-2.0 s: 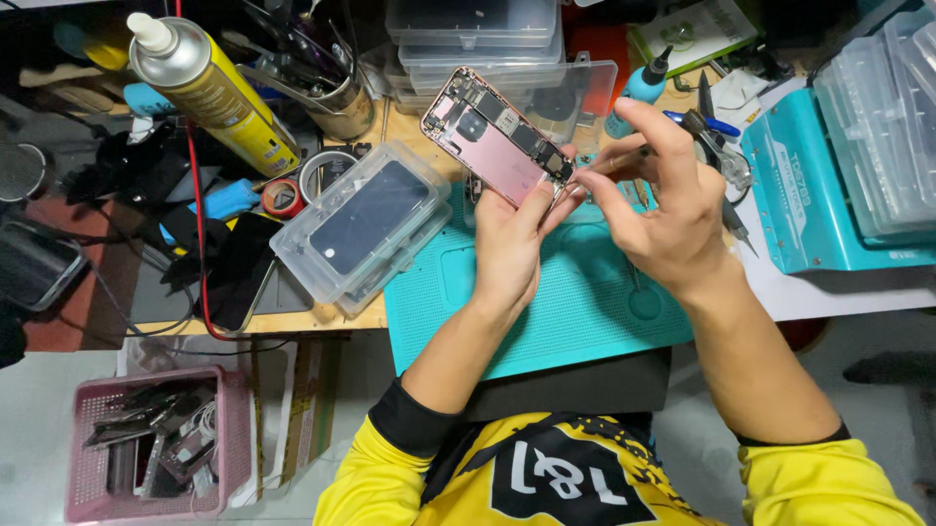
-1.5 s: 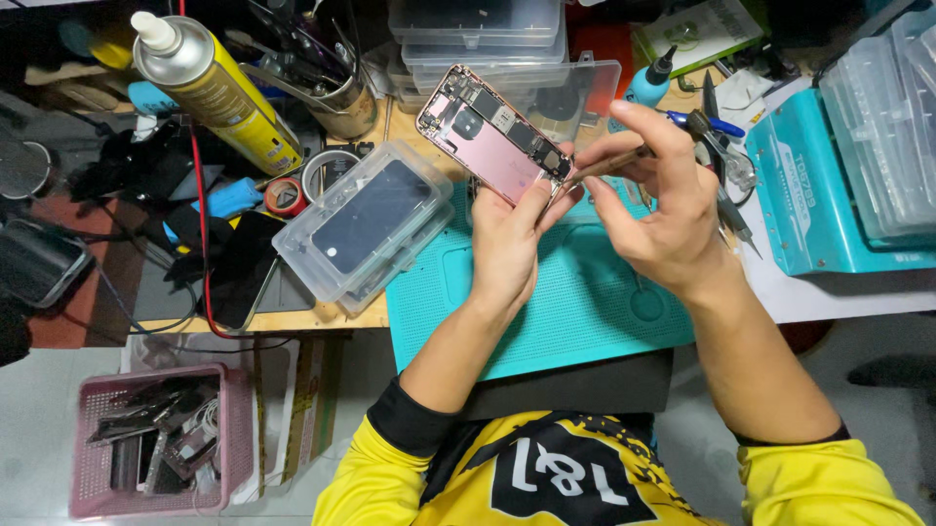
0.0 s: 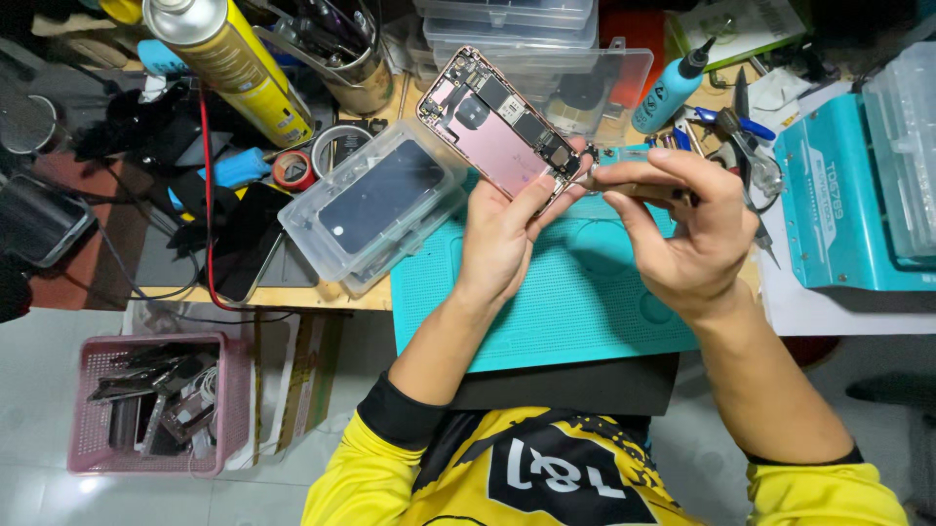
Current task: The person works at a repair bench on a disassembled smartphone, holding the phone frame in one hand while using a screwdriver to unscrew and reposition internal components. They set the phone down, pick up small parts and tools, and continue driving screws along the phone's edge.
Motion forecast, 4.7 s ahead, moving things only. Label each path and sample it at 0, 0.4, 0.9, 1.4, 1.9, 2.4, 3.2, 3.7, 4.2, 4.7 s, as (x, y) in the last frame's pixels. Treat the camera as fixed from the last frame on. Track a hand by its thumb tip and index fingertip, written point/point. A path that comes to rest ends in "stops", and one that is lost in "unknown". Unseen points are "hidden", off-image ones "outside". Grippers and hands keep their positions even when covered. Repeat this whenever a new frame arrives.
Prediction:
opened pink phone frame: (496, 127) (492, 130) (487, 131) (552, 160) (597, 139) (598, 144) (572, 140) (531, 129) (522, 137) (526, 138)
gold precision screwdriver: (632, 187) (627, 192) (611, 195) (602, 212) (628, 206) (661, 210) (645, 201) (642, 203) (637, 177) (619, 175)
left hand: (548, 170)/(564, 141) (546, 174)/(563, 145) (541, 179)/(555, 147) (547, 193)/(554, 138) (587, 184)/(599, 142) (606, 184)/(615, 167) (589, 188)/(591, 180) (566, 186)/(570, 155) (559, 188)/(573, 159) (566, 189)/(581, 162)
right hand: (611, 192)/(659, 150) (600, 196)/(641, 158) (588, 196)/(623, 164) (600, 200)/(586, 209) (630, 199)/(621, 195) (641, 208)/(643, 198) (646, 201)/(649, 192) (624, 196)/(629, 168) (594, 184)/(659, 117) (592, 188)/(625, 121)

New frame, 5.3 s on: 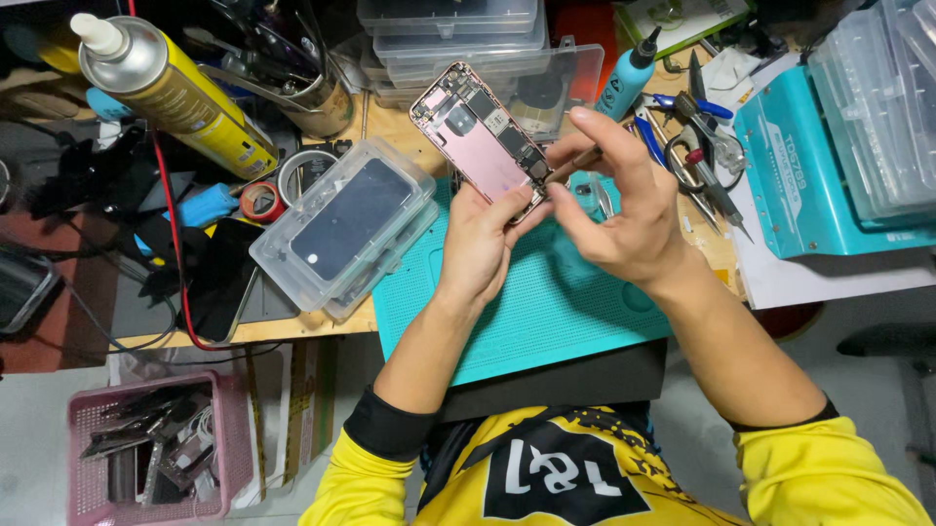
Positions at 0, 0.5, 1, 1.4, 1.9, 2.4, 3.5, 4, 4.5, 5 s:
opened pink phone frame: (480, 139) (477, 139) (393, 152) (414, 159) (637, 148) outside (857, 201) (837, 152) (836, 64) (889, 139)
gold precision screwdriver: (575, 164) (572, 176) (589, 141) (574, 148) (840, 167) outside outside outside outside outside
left hand: (524, 187)/(533, 157) (521, 183)/(532, 158) (448, 187)/(451, 156) (466, 198)/(476, 174) (654, 188)/(664, 191) (919, 326)/outside (843, 248)/(858, 232) (839, 199)/(841, 187) (840, 111)/(847, 84) (886, 188)/(914, 151)
right hand: (553, 185)/(581, 113) (550, 180)/(578, 106) (575, 155)/(578, 144) (566, 158)/(572, 148) (840, 159)/(817, 161) outside outside outside outside outside

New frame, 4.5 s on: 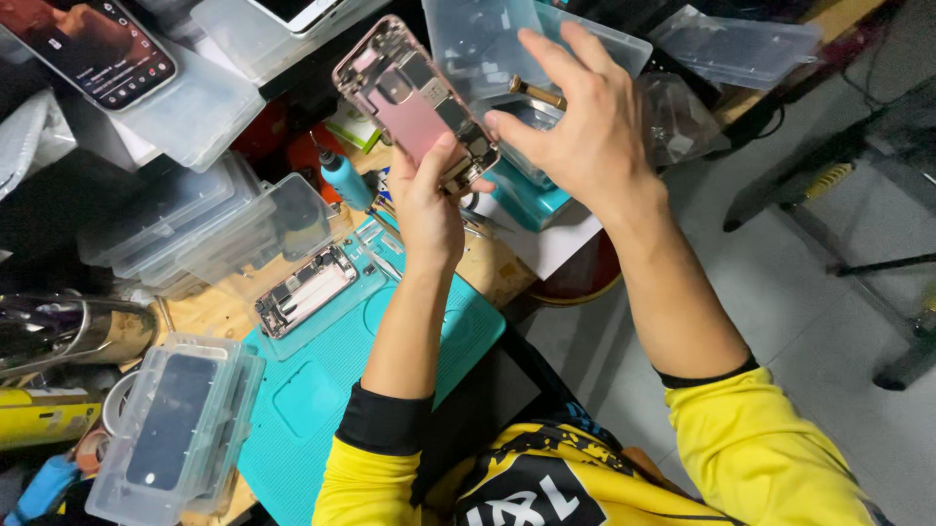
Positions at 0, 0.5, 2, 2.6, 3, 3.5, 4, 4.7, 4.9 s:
opened pink phone frame: (415, 105) (470, 136) (398, 127) (260, 245) (210, 301) (214, 311) (203, 315) (203, 318) (213, 309)
gold precision screwdriver: (538, 95) (660, 75) (562, 146) (381, 235) (327, 285) (330, 294) (306, 305) (304, 308) (318, 302)
clear plastic parts box: (483, 44) (556, 51) (513, 46) (473, 60) hidden hidden hidden hidden hidden
clear plastic storage box: (563, 66) (549, 99) (492, 88) (492, 88) hidden hidden hidden hidden hidden
left hand: (441, 131)/(439, 110) (490, 168)/(498, 132) (419, 156)/(424, 137) (302, 266)/(295, 235) (267, 312)/(249, 284) (278, 322)/(264, 293) (266, 325)/(253, 293) (265, 326)/(252, 296) (269, 327)/(269, 300)
right hand: (503, 118)/(535, 39) (598, 122)/(655, 35) (526, 151)/(599, 27) (333, 200)/(360, 226) (317, 296)/(305, 284) (326, 303)/(313, 292) (304, 311)/(294, 306) (299, 314)/(291, 307) (309, 306)/(305, 296)

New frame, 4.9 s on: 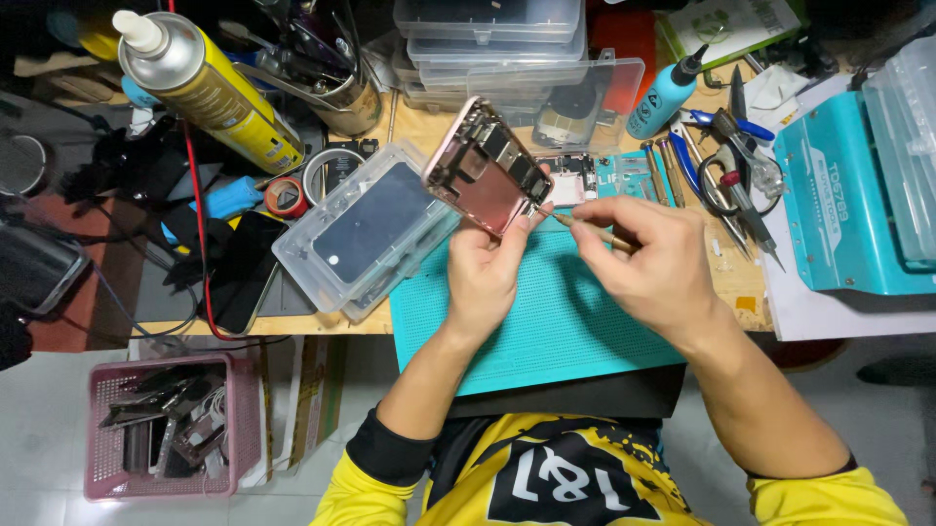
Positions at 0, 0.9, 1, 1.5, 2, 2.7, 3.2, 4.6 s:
opened pink phone frame: (487, 167) (475, 146) (472, 148) (454, 148) (468, 163) (490, 183) (454, 146) (479, 159)
gold precision screwdriver: (592, 231) (605, 225) (606, 226) (604, 227) (600, 226) (581, 212) (589, 218) (586, 222)
left hand: (524, 219)/(539, 193) (517, 188)/(536, 150) (515, 189)/(534, 147) (504, 188)/(522, 144) (511, 199)/(531, 160) (516, 193)/(529, 150) (503, 180)/(516, 136) (514, 195)/(534, 166)
right hand: (581, 229)/(582, 215) (580, 213)/(583, 206) (581, 216)/(584, 205) (580, 218)/(584, 207) (575, 218)/(577, 205) (586, 193)/(567, 206) (570, 215)/(562, 202) (575, 223)/(571, 206)

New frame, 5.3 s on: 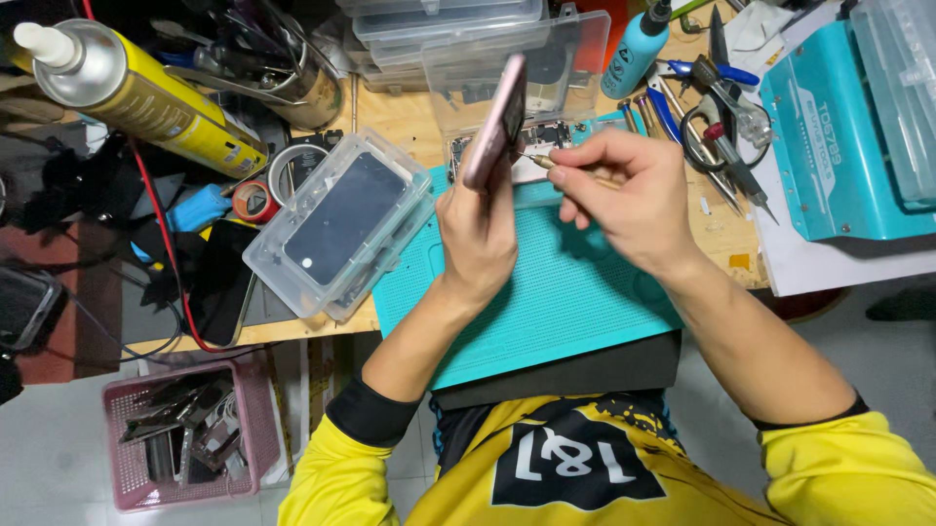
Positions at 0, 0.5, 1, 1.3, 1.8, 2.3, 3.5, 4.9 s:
opened pink phone frame: (496, 123) (498, 106) (498, 103) (499, 98) (498, 101) (485, 99) (448, 110) (543, 100)
gold precision screwdriver: (578, 174) (581, 169) (582, 169) (585, 163) (588, 163) (585, 170) (649, 170) (716, 157)
left hand: (504, 161)/(500, 114) (507, 155)/(508, 115) (510, 155)/(517, 143) (511, 150)/(518, 140) (510, 152)/(516, 139) (508, 155)/(523, 158) (489, 155)/(502, 125) (592, 143)/(610, 117)
right hand: (558, 168)/(554, 163) (560, 160)/(557, 156) (561, 166)/(553, 152) (566, 164)/(558, 151) (567, 159)/(558, 149) (566, 172)/(560, 152) (624, 192)/(613, 150) (680, 154)/(742, 113)

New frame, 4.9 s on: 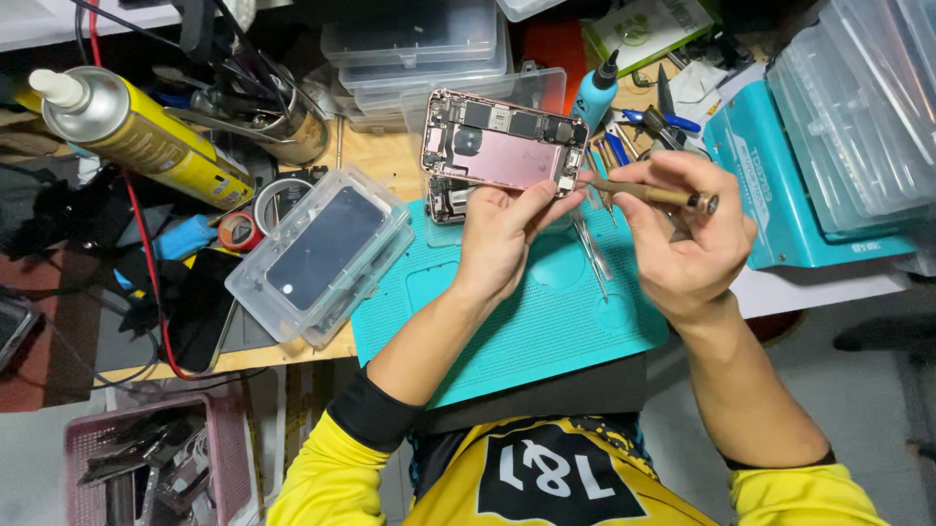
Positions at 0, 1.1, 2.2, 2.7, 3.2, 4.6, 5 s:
opened pink phone frame: (505, 143) (497, 156) (461, 167) (437, 163) (440, 167) (457, 165) (455, 161)
gold precision screwdriver: (651, 193) (654, 177) (605, 152) (575, 199) (563, 205) (536, 199) (551, 201)
left hand: (549, 181)/(565, 158) (531, 185)/(557, 171) (501, 190)/(534, 192) (479, 183)/(511, 161) (483, 186)/(513, 171) (475, 178)/(503, 178) (478, 175)/(509, 178)
right hand: (622, 191)/(667, 156) (634, 180)/(705, 116) (593, 144)/(565, 158) (554, 198)/(560, 187) (543, 198)/(549, 190) (525, 202)/(530, 176) (529, 201)/(537, 181)

